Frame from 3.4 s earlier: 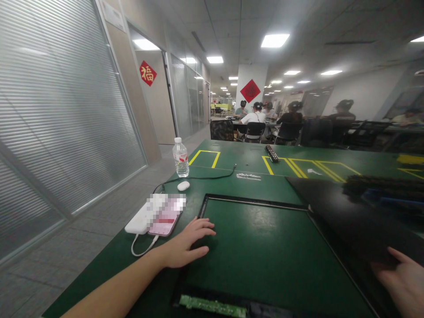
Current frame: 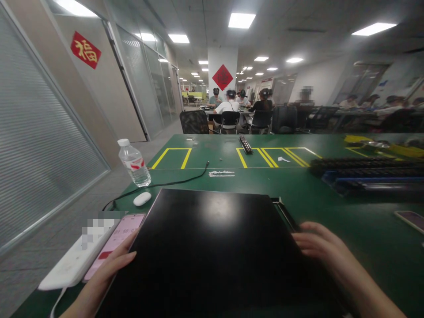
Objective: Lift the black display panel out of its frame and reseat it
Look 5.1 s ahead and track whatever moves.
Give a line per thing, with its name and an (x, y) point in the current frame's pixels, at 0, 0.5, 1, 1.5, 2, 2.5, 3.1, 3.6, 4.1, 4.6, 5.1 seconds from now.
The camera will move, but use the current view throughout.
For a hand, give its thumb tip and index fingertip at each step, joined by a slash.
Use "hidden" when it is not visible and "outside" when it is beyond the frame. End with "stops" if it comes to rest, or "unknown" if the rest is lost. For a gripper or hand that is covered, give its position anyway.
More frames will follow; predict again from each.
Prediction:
black display panel: (215, 249) (220, 255) (221, 254) (225, 256) (227, 255) (228, 245) (225, 242) stops
right hand: (300, 230)/(300, 225) (305, 233)/(306, 228) (308, 231)/(307, 227) (308, 233)/(307, 229) (309, 234)/(308, 231) (302, 224)/(300, 221) (297, 225)/(294, 220) stops

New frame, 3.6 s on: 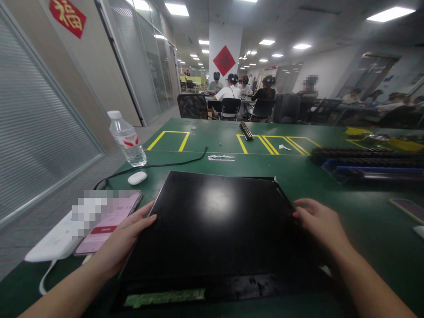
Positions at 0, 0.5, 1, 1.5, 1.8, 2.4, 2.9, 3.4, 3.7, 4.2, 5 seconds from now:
left hand: (166, 215)/(164, 199) (166, 218)/(162, 201) (164, 213)/(163, 200) (163, 214)/(159, 198) (161, 217)/(161, 200) (161, 221)/(165, 207) (161, 222)/(165, 207) (161, 223)/(164, 207) (165, 227)/(166, 208) (162, 267)/(180, 230) (151, 279)/(183, 244)
right hand: (298, 209)/(293, 205) (298, 209)/(293, 206) (296, 208)/(293, 206) (297, 209)/(293, 207) (297, 208)/(293, 205) (298, 209)/(294, 206) (297, 208)/(294, 207) (298, 209)/(294, 207) (298, 209)/(293, 208) (291, 211)/(287, 205) (288, 214)/(282, 210)

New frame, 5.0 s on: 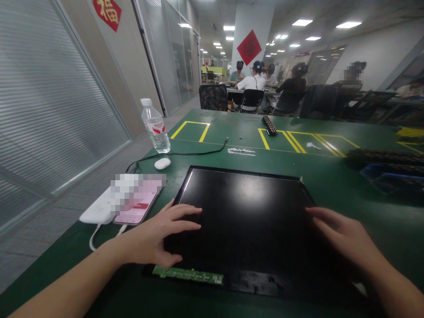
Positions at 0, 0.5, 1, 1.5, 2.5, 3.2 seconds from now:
left hand: (173, 254)/(202, 229) (184, 256)/(205, 230) (182, 212)/(191, 203) (172, 219)/(190, 206) (171, 216)/(188, 199) (174, 205)/(186, 189)
right hand: (313, 218)/(306, 212) (316, 217)/(310, 212) (327, 215)/(321, 214) (324, 218)/(319, 217) stops

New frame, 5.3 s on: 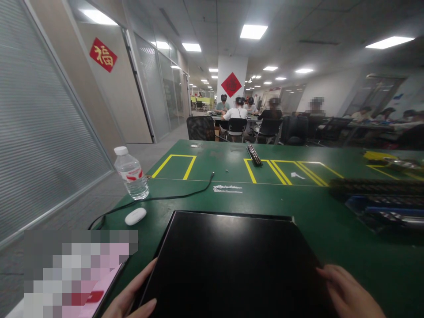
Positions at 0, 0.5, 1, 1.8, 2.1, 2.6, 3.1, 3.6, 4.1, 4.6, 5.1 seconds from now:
black display panel: (235, 269) (237, 271) (236, 276) (236, 287) (240, 280) (242, 277) (243, 274) (243, 276) (244, 276) stops
right hand: (327, 278)/(316, 275) (329, 278)/(317, 276) (328, 278)/(317, 275) (323, 274)/(315, 266) (320, 269)/(317, 266) (321, 273)/(316, 254) (319, 273)/(316, 254) (320, 273)/(317, 255) (320, 275)/(319, 259) (323, 277)/(323, 263) (323, 278)/(322, 263)

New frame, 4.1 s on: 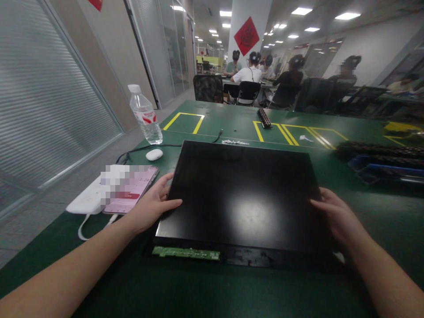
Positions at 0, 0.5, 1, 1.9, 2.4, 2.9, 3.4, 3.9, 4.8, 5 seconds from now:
black display panel: (245, 194) (247, 195) (247, 195) (246, 197) (247, 198) (249, 198) (247, 198) (248, 197) (251, 205) (251, 206)
left hand: (187, 200)/(180, 175) (186, 201)/(180, 176) (186, 201)/(181, 177) (185, 201)/(181, 178) (185, 203)/(181, 179) (186, 204)/(182, 179) (185, 202)/(181, 178) (186, 203)/(183, 178) (185, 205)/(183, 186) (185, 205)/(182, 186)

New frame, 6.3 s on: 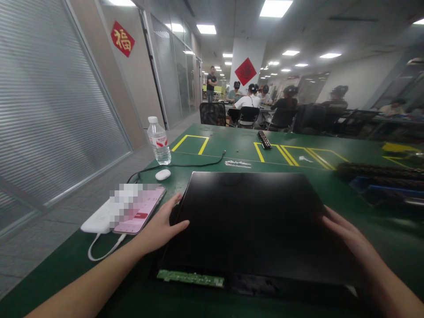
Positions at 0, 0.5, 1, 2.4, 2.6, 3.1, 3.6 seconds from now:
black display panel: (253, 221) (249, 220) (248, 214) (239, 220) stops
left hand: (187, 219)/(182, 193) (188, 215)/(183, 194) (178, 200)/(180, 184) (184, 205)/(184, 188) (189, 208)/(186, 191) (190, 210)/(186, 192) (191, 212)/(187, 192)
right hand: (319, 216)/(316, 203) (321, 215)/(314, 200) (324, 214)/(318, 200) (319, 224)/(327, 228) (322, 225)/(326, 228) (321, 226)/(321, 231) (314, 223)/(314, 228)

